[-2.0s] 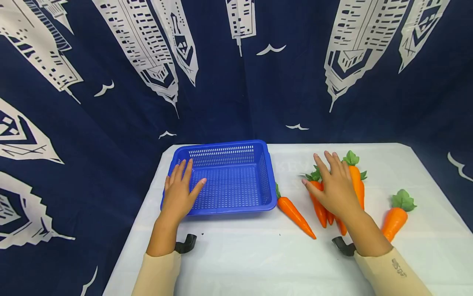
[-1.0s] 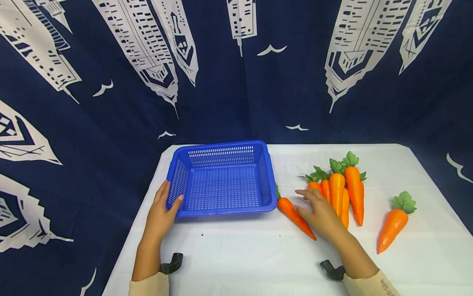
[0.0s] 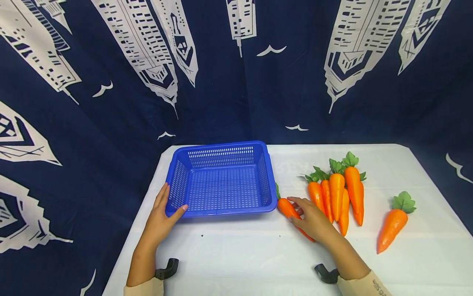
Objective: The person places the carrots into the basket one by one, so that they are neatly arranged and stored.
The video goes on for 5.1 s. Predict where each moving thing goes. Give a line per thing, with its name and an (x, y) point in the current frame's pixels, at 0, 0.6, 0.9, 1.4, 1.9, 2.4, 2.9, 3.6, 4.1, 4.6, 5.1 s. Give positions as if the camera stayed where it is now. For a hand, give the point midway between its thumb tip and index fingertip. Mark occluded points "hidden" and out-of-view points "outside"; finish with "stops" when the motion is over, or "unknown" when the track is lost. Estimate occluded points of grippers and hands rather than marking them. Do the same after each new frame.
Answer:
blue plastic basket: (222, 181) (224, 182) (226, 182) (228, 183) (238, 188) (248, 195) stops
orange toy carrot: (293, 216) (303, 206) (304, 196) (296, 187) (282, 181) (265, 176) (251, 182) (248, 197) (249, 202) stops
right hand: (294, 208) (306, 193) (310, 181) (300, 169) (285, 165) (267, 160) (252, 169) (250, 187) (252, 193) (252, 193) (254, 175)

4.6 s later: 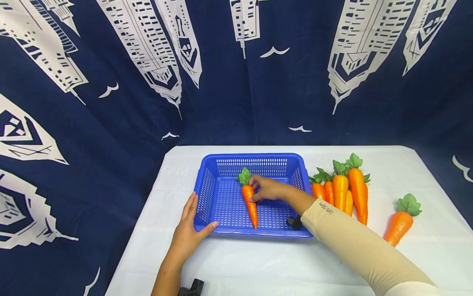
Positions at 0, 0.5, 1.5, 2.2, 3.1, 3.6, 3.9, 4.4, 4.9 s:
yellow-orange toy carrot: (341, 194) (341, 194) (341, 194) (341, 194) (341, 195) (340, 195) (341, 194) (339, 186) (324, 175)
right hand: (255, 194) (256, 176) (312, 149) (344, 164) (346, 180) (346, 180) (348, 178) (345, 167) (330, 155)

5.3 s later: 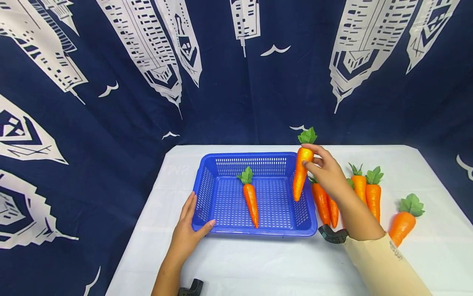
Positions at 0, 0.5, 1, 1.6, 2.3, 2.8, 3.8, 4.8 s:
yellow-orange toy carrot: (302, 171) (279, 169) (264, 180) (260, 195) (259, 199) stops
right hand: (308, 152) (283, 156) (266, 169) (261, 185) (261, 189) (262, 171) (301, 144) (324, 172)

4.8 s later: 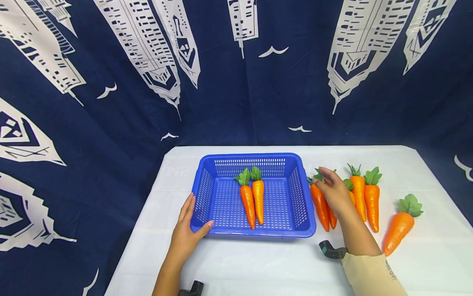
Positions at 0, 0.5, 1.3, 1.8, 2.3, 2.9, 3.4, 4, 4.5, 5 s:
deep orange toy carrot: (320, 205) (320, 205) (320, 205) (319, 204) (323, 197) (322, 181) (305, 176) (279, 173) (261, 174) (241, 184)
right hand: (322, 172) (320, 179) (316, 189) (320, 190) (325, 181) (326, 162) (308, 156) (281, 154) (264, 157) (243, 169)

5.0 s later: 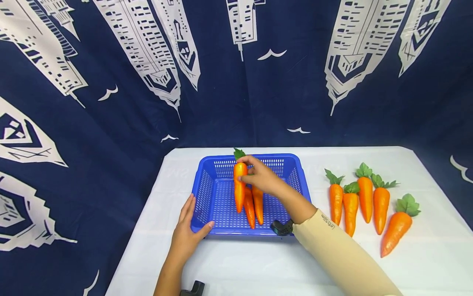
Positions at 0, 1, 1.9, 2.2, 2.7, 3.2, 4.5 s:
deep orange toy carrot: (240, 184) (236, 200) (234, 204) stops
right hand: (243, 170) (237, 189) (238, 181) (240, 167) (261, 145) (298, 140) (337, 175)

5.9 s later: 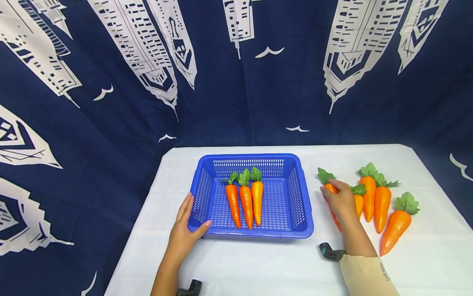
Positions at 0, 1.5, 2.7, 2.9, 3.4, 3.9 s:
orange toy carrot: (333, 204) (330, 173) (265, 170) (254, 173) (241, 188) (239, 198)
right hand: (331, 183) (343, 156) (270, 152) (258, 156) (244, 172) (241, 184)

